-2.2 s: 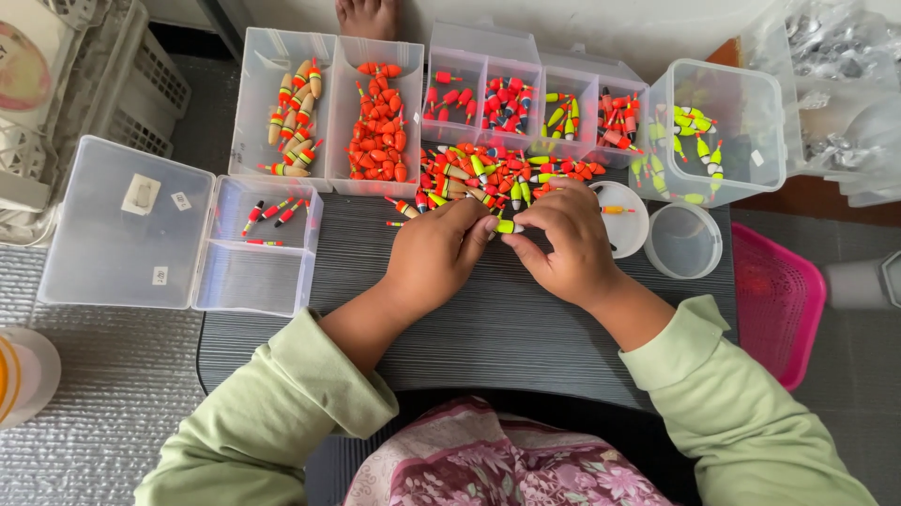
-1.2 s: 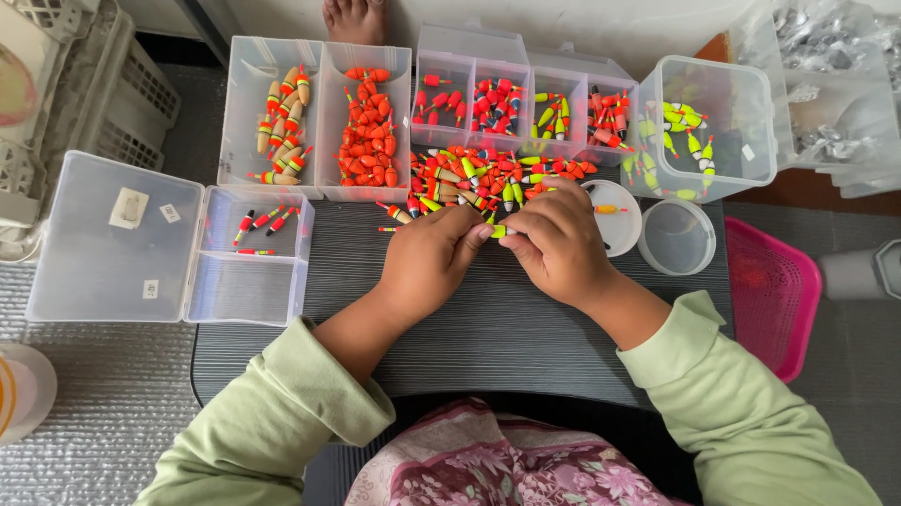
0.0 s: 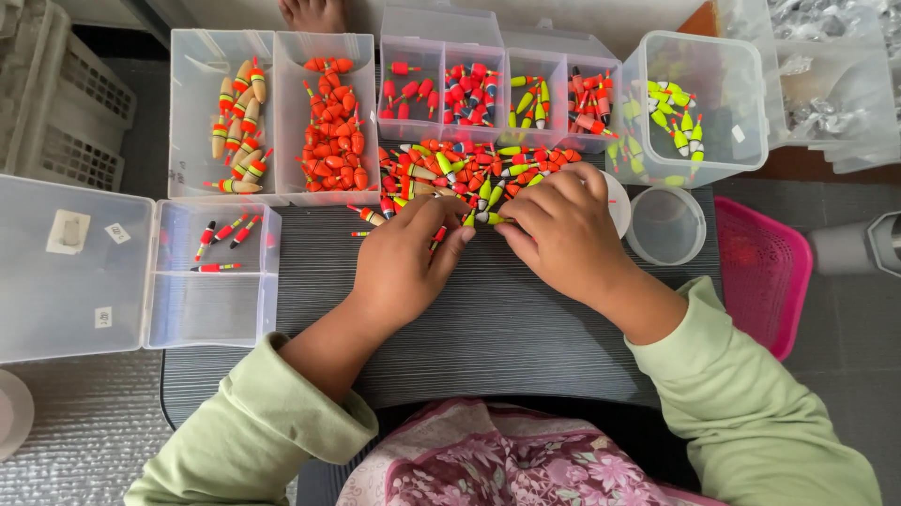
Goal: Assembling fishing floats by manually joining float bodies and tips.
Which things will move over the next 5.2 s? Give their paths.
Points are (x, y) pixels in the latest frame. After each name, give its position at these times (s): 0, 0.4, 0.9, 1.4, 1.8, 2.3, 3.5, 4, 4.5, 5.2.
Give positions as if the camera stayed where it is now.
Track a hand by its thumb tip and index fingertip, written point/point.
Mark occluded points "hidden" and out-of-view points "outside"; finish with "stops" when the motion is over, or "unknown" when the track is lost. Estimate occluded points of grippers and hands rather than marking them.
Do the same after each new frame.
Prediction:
yellow float with white end: (490, 218) (481, 234) (481, 234) (480, 234) (478, 235) (478, 242) (479, 240) (478, 239) (480, 237) hidden
left hand: (465, 233)/(464, 215) (470, 238)/(469, 229) (472, 236)/(466, 224) (476, 241)/(471, 224) (477, 243)/(472, 224) (480, 248)/(477, 232) (482, 247)/(476, 230) (481, 245)/(479, 229) (477, 242)/(471, 226) (468, 230)/(470, 221)
right hand: (500, 220)/(503, 210) (493, 234)/(488, 224) (492, 232)/(491, 233) (494, 233)/(493, 233) (492, 232)/(490, 234) (487, 238)/(487, 237) (491, 237)/(489, 236) (488, 239)/(488, 237) (489, 237)/(490, 232) (543, 251)/(539, 228)

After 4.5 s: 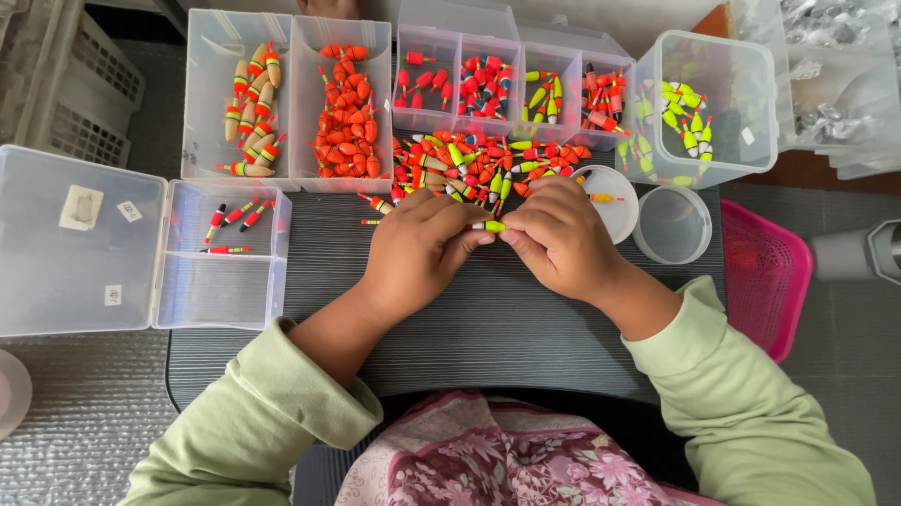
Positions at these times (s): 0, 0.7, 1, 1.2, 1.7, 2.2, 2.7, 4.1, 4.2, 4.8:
red float with dark end: hidden (550, 233) (515, 234) (495, 235) (494, 231) (493, 236) (494, 233) (495, 230) stops
right hand: (501, 227)/(502, 222) (553, 244)/(550, 221) (514, 229)/(515, 222) (509, 238)/(502, 231) (510, 234)/(503, 234) (509, 232)/(509, 249) (510, 229)/(508, 244) (512, 229)/(498, 229) (513, 227)/(500, 230) (511, 221)/(501, 225)

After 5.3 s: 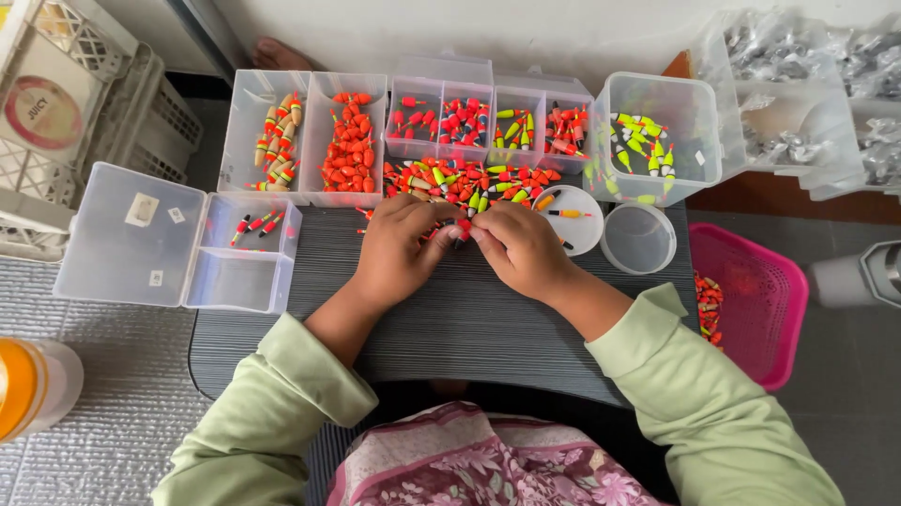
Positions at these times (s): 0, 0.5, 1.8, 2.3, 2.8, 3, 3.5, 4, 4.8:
left hand: (459, 225)/(460, 213) (455, 152)/(452, 135) (453, 224)/(451, 217) (454, 228)/(454, 216) (460, 226)/(458, 215) (463, 230)/(461, 213) (460, 229)/(459, 212) (465, 233)/(461, 209) (457, 228)/(454, 216)
right hand: (478, 226)/(471, 228) (475, 226)/(479, 194) (467, 231)/(469, 231) stops

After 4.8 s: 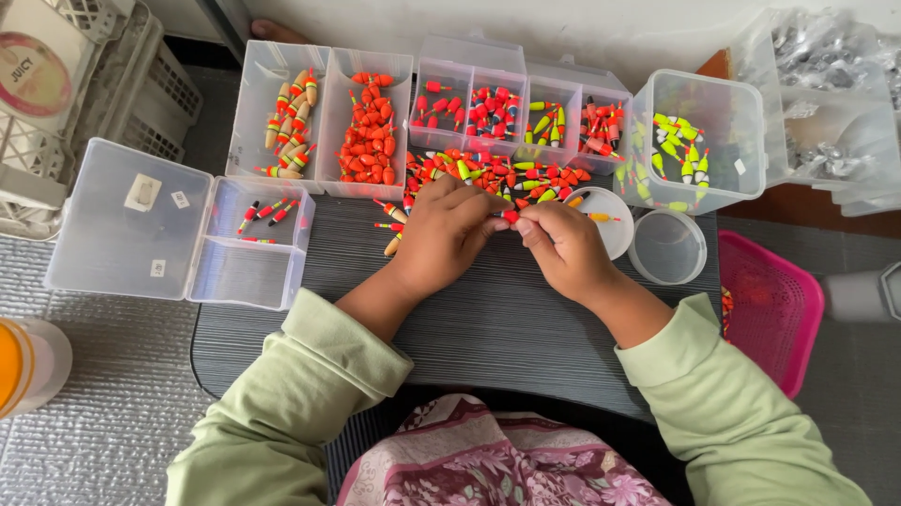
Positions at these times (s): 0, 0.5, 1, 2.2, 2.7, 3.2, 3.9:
yellow float with white end and red tip: hidden hidden hidden (494, 188) (471, 171) (499, 192) (504, 202)
slim yellow float with white end: hidden hidden hidden (478, 267) (471, 240) hidden hidden
left hand: (508, 220)/(504, 208) (472, 188)/(473, 155) (488, 211)/(489, 188) (487, 199)/(479, 183) (465, 182)/(456, 167) (490, 201)/(486, 189) (499, 204)/(503, 185)
right hand: (522, 221)/(515, 226) (503, 191)/(518, 188) (513, 230)/(524, 217) (491, 337)/(476, 289) (538, 312)/(519, 282) (521, 195)/(515, 187) (526, 204)/(515, 222)

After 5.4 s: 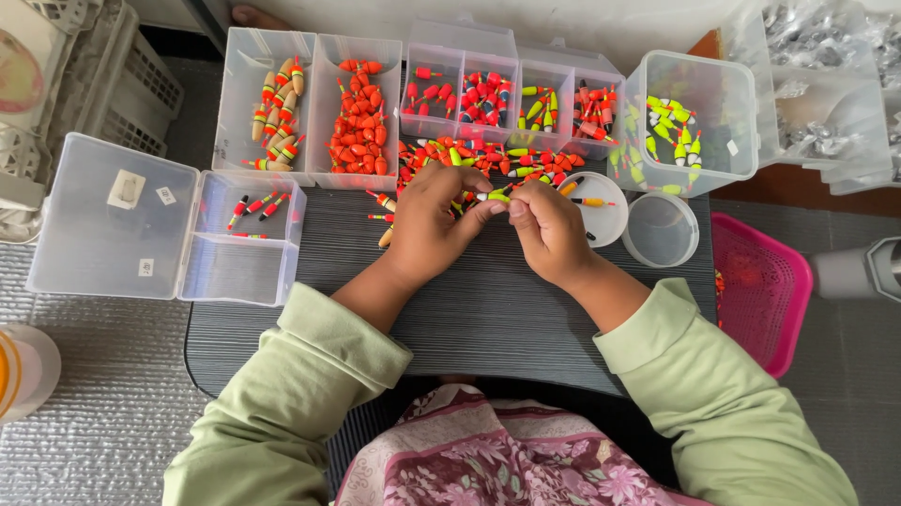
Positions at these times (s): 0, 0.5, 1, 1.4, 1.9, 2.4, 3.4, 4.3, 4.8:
left hand: (499, 202)/(487, 185) (505, 204)/(477, 184) (512, 215)/(495, 190) (510, 212)/(498, 196) (509, 210)/(501, 190) (495, 199)/(494, 190) (487, 182)/(489, 167) (499, 198)/(500, 185) (498, 199)/(492, 195)
right hand: (520, 201)/(510, 215) (515, 201)/(507, 212) (523, 200)/(515, 217) (519, 203)/(512, 222) (520, 201)/(511, 219) (518, 202)/(509, 216) (520, 206)/(526, 195) (513, 196)/(513, 204) (514, 198)/(515, 210)

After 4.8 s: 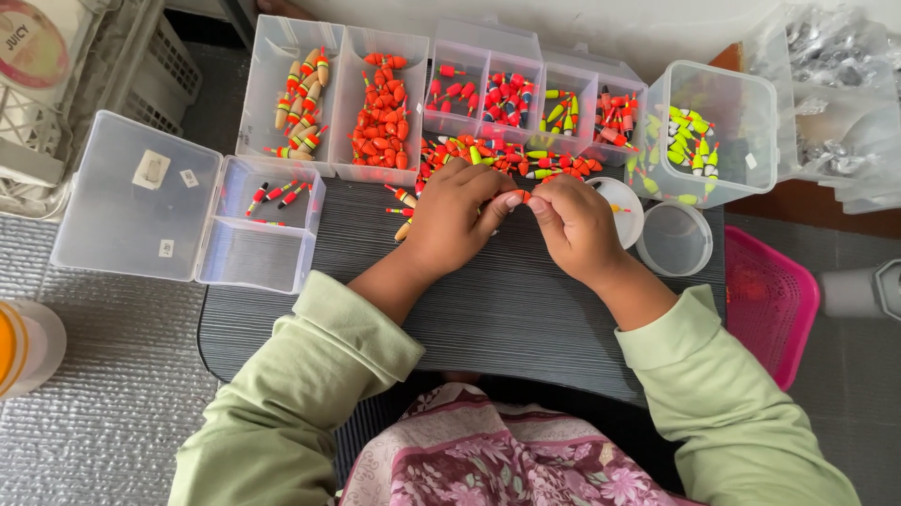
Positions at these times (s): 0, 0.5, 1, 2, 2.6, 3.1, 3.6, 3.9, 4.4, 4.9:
orange float: (520, 197) (517, 195) (518, 196) (520, 197) (519, 197) (523, 197) (416, 125) hidden hidden hidden
yellow float with white end: hidden hidden hidden hidden hidden hidden (477, 228) (477, 228) (466, 232) (508, 191)
left hand: (519, 196)/(512, 192) (521, 200)/(520, 187) (525, 204)/(521, 188) (521, 199)/(527, 184) (526, 205)/(528, 185) (516, 194)/(524, 182) (425, 136)/(415, 116) (411, 130)/(383, 88) (486, 171)/(475, 167) (498, 181)/(484, 181)
right hand: (534, 196)/(533, 209) (535, 195)/(534, 207) (536, 194)/(536, 208) (527, 203)/(534, 208) (532, 201)/(534, 208) (537, 198)/(533, 205) (493, 235)/(497, 213) (493, 242)/(492, 221) (468, 232)/(475, 222) (508, 196)/(510, 180)

